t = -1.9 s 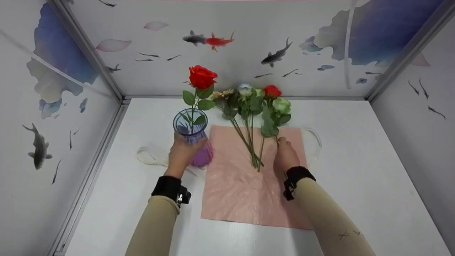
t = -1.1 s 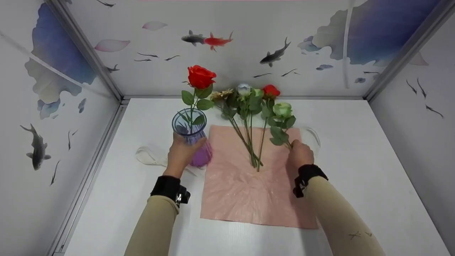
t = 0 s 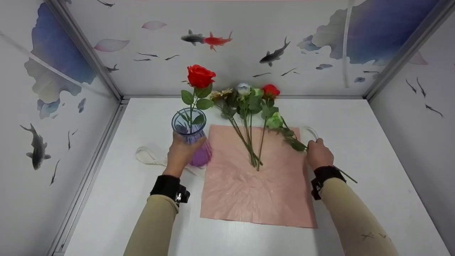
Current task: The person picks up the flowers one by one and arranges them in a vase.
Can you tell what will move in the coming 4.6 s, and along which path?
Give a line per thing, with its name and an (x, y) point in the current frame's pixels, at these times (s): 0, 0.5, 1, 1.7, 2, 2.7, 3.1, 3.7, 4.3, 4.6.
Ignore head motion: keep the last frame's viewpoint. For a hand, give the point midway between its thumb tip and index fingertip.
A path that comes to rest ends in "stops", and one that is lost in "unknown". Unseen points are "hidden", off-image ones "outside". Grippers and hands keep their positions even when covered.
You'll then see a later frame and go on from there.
light green rose with leafy stem: (299, 142) (305, 140) (305, 122) (321, 103) (331, 98) (330, 100) (325, 93) (311, 85) (293, 84) (278, 88)
right hand: (313, 150) (319, 144) (319, 135) (319, 118) (320, 113) (307, 106) (301, 103) (286, 97) (268, 95) (257, 98)

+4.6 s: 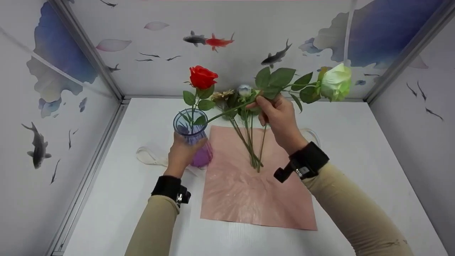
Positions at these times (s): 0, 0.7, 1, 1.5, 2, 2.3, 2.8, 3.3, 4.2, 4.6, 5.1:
light green rose with leafy stem: (280, 90) (257, 95) (250, 99) (237, 108) (234, 114) (232, 115) (233, 111) (230, 112) (223, 110) (222, 110) (219, 106)
right hand: (259, 99) (240, 107) (233, 110) (220, 120) (215, 124) (217, 125) (223, 119) (220, 121) (213, 123) stops

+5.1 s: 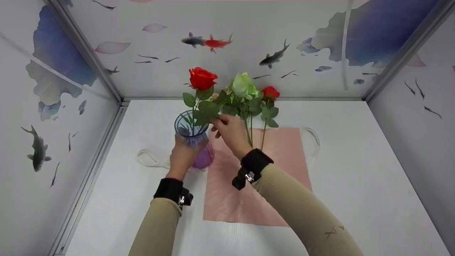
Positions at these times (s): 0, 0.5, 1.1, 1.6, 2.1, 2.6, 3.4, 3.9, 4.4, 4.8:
red rose with leafy stem: (265, 126) (265, 126) (265, 126) (265, 126) (265, 126) (265, 126) (265, 126) (266, 127) (271, 126) (275, 126)
right hand: (214, 123) (218, 125) (221, 128) (239, 135) (261, 140) (270, 146) (266, 149) (268, 156) (275, 147) (283, 140)

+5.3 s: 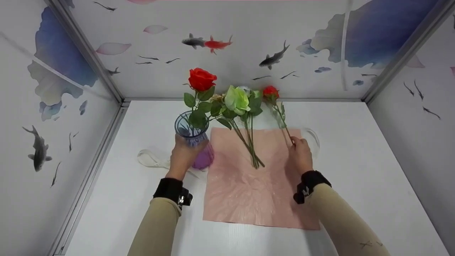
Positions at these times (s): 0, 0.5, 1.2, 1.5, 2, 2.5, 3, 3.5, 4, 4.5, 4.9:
red rose with leafy stem: (284, 124) (283, 123) (271, 141) (270, 143) (268, 145) (269, 135) (283, 107) (304, 88) (330, 93) (325, 94) (313, 93)
right hand: (294, 142) (298, 145) (302, 158) (300, 160) (293, 159) (295, 150) (299, 136) (296, 127) (284, 125) (269, 121) (258, 117)

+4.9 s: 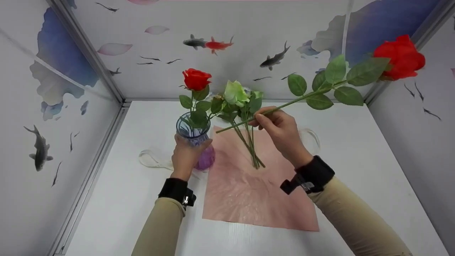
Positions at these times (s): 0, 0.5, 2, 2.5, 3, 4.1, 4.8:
red rose with leafy stem: (314, 94) (292, 92) (250, 115) (253, 118) (255, 117) (243, 102) (236, 90)
right hand: (259, 118) (242, 117) (213, 127) (217, 122) (221, 116) (216, 119) (220, 108)

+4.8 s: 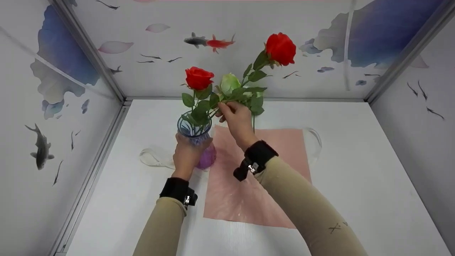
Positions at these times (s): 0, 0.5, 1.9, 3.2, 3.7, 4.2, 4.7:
red rose with leafy stem: (238, 89) (227, 86) (211, 88) (211, 92) (207, 95) stops
right hand: (222, 107) (216, 109) (211, 110) (214, 116) (246, 127) (258, 143) (254, 149)

